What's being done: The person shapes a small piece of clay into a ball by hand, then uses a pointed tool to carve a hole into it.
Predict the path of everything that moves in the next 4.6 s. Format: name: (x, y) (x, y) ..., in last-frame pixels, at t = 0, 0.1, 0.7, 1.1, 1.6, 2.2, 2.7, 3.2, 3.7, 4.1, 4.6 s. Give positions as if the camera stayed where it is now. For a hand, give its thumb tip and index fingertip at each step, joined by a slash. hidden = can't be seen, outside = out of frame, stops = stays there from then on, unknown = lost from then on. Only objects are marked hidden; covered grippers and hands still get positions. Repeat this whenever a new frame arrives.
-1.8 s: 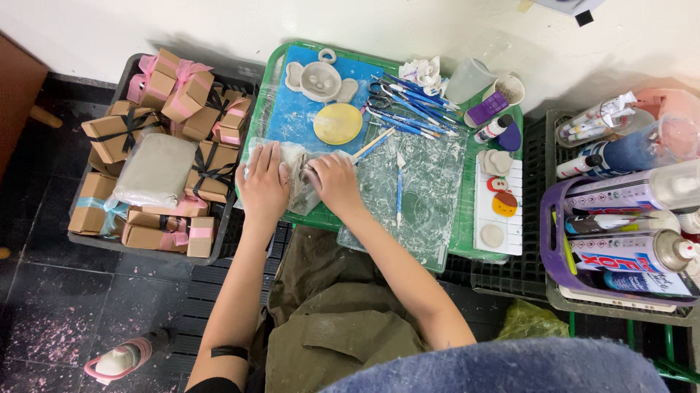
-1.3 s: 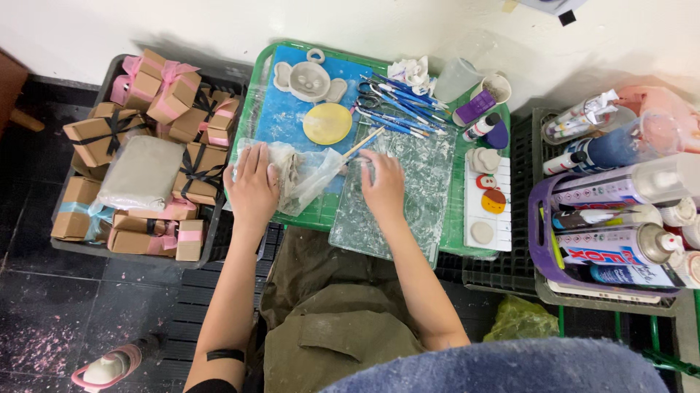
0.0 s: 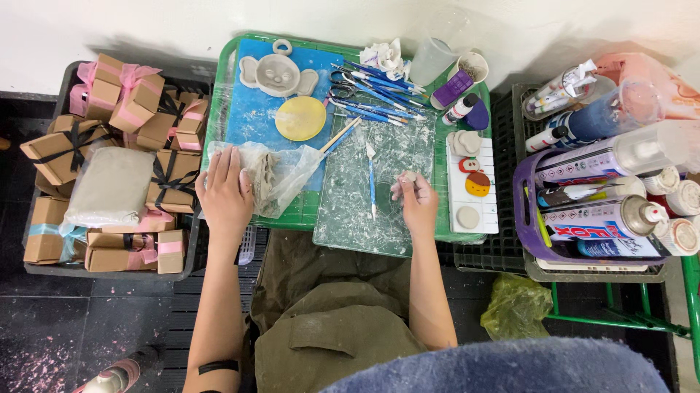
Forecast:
small grey clay lump: (407, 179) (406, 177) (398, 183) (392, 187) (385, 192) stops
blue sculpting tool with white tips: (372, 181) (372, 181) (372, 181) (370, 168) (301, 196) (308, 140) (273, 120) (275, 120) (270, 123) (299, 157) (334, 172)
right hand: (404, 178)/(399, 177) (402, 179)/(399, 173) (357, 185)/(368, 168) (365, 169)/(371, 150) (287, 189)/(283, 173) (284, 145)/(285, 145) (262, 139)/(269, 141) (264, 137)/(268, 138) (259, 144)/(265, 140) (277, 166)/(282, 164) (307, 175)/(308, 170)

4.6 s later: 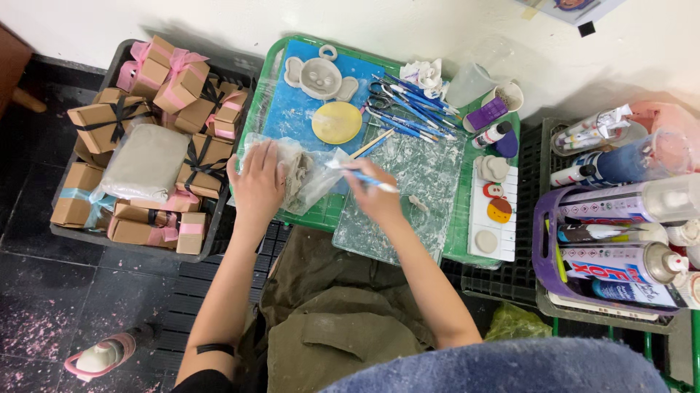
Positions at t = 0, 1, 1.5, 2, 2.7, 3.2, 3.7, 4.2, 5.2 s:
small grey clay lump: (418, 203) (418, 203) (418, 203) (418, 203) (418, 203) (418, 203) (421, 209) (426, 216) (437, 216)
blue sculpting tool with white tips: (366, 178) (373, 190) (368, 188) (373, 193) stops
small grey clay scrap: hidden hidden hidden (278, 167) (280, 172) (279, 169) (351, 196) (417, 216) hidden
left hand: (280, 166)/(273, 143) (310, 173)/(307, 169) (306, 158)/(300, 147) (281, 173)/(270, 164) (283, 181)/(276, 176) (280, 181)/(273, 174) (354, 204)/(346, 182) (419, 226)/(423, 209) (297, 186)/(290, 165)
right hand: (343, 177)/(344, 173) (367, 203)/(378, 206) (369, 206)/(378, 196) (367, 200)/(376, 187) (293, 190)/(302, 161) (294, 190)/(303, 177) (414, 211)/(420, 196) (439, 214)/(418, 198) (444, 209)/(450, 191)

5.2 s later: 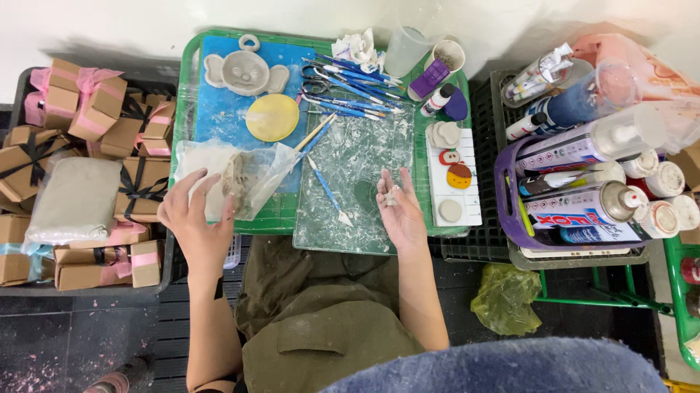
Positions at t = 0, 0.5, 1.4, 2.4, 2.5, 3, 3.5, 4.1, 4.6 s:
blue sculpting tool with white tips: (327, 189) (327, 189) (302, 175) (240, 149) (238, 150) (241, 150) (237, 151) (236, 155) (268, 207)
opened plastic bag of clay: (226, 179) (221, 180) (209, 182) (203, 185) (204, 185) (203, 184) (204, 186) (207, 185) (212, 188)
left hand: (232, 198)/(217, 178) (216, 192)/(204, 180) (196, 174)/(199, 166) stops
right hand: (397, 188)/(401, 168) (395, 180)/(391, 176) (309, 167)/(302, 164) (232, 149)/(235, 144) (231, 158)/(236, 145) (228, 162)/(239, 147) (224, 167)/(235, 150) (223, 175)/(233, 157) (243, 209)/(259, 203)

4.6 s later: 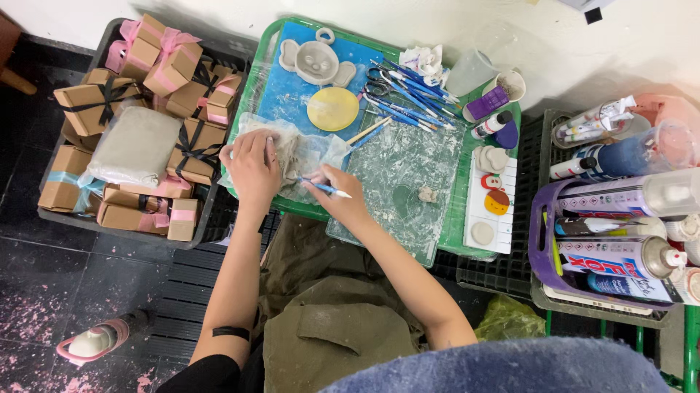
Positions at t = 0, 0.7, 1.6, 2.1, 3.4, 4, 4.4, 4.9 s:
small grey clay lump: (428, 194) (428, 194) (428, 194) (428, 194) (428, 194) (442, 201) (442, 225) (442, 221)
blue sculpting tool with white tips: (324, 188) (331, 197) (382, 187) stops
opened plastic bag of clay: (282, 158) (284, 157) (280, 154) (281, 155) (296, 155) (291, 161) (290, 155) (289, 153)
left hand: (269, 142)/(273, 140) (270, 143)/(272, 140) (291, 193)/(296, 166) (290, 196)/(293, 169) (384, 199)/(381, 170) (334, 191)/(322, 162) (342, 183)/(319, 142) (382, 207)/(392, 187)
right hand: (303, 184)/(317, 182) (316, 197)/(317, 190) (360, 226)/(371, 196) (367, 222)/(373, 200) (453, 203)/(457, 188) (454, 193)/(446, 188) (468, 200)/(454, 224) (467, 208)/(457, 207)

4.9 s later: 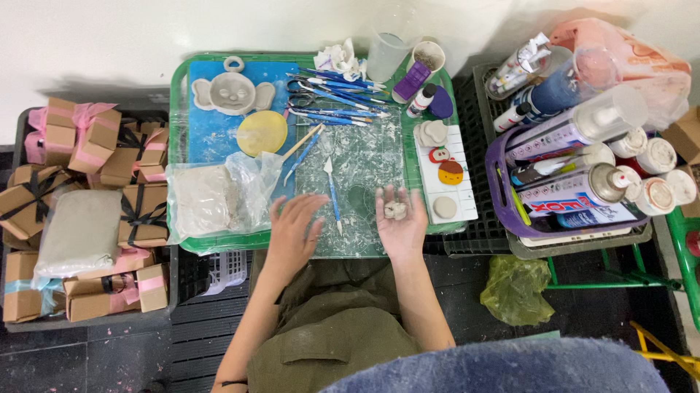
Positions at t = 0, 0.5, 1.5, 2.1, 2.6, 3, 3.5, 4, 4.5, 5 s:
small grey clay lump: (395, 211) (405, 216) (380, 218) (369, 208) (375, 215) (382, 221) (356, 194) (334, 204) (316, 222) (328, 198)
blue sculpting tool with white tips: (334, 195) (308, 175) (296, 182) stops
left hand: (324, 220)/(326, 198) (335, 208)/(318, 191) (326, 206)/(326, 188) (323, 200)/(343, 195) (325, 200)/(345, 197) (322, 200)/(344, 198) (339, 206)/(340, 188) (325, 200)/(335, 193) (302, 199)/(319, 229) (333, 207)/(328, 184)
right hand: (413, 192)/(402, 194) (433, 197)/(408, 211) (395, 195)/(383, 202) (384, 187)/(374, 204) (389, 191)/(376, 208) (398, 198)/(387, 226) (375, 200)/(372, 173) (369, 204)/(366, 179) (383, 199)/(366, 180) (371, 200)/(356, 180)

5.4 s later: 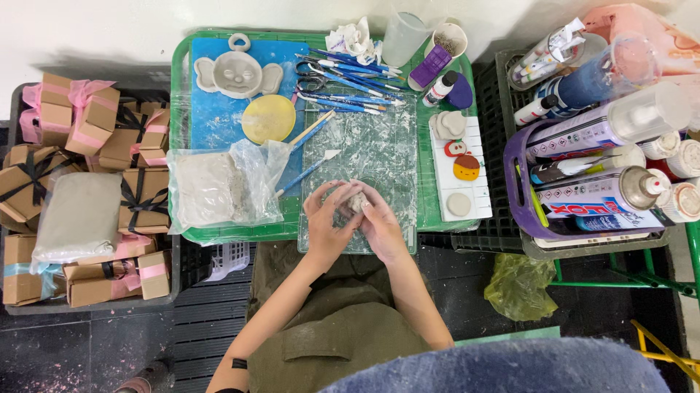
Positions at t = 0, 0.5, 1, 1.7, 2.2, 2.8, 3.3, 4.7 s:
small grey clay lump: (357, 202) (362, 200) (365, 202) (367, 204) (403, 196) (420, 201) (446, 214) (362, 228)
left hand: (362, 212)/(350, 185) (357, 217)/(363, 204) (362, 216)/(366, 208) (361, 215)/(368, 208) (332, 211)/(327, 206) (343, 228)/(341, 214) (337, 220)/(332, 200) (349, 203)/(356, 171)
right hand: (368, 202)/(355, 183) (362, 208)/(363, 181) (364, 210)/(368, 181) (365, 210)/(369, 182) (398, 200)/(401, 181) (435, 196)/(425, 191) (473, 198)/(455, 211) (366, 223)/(371, 161)

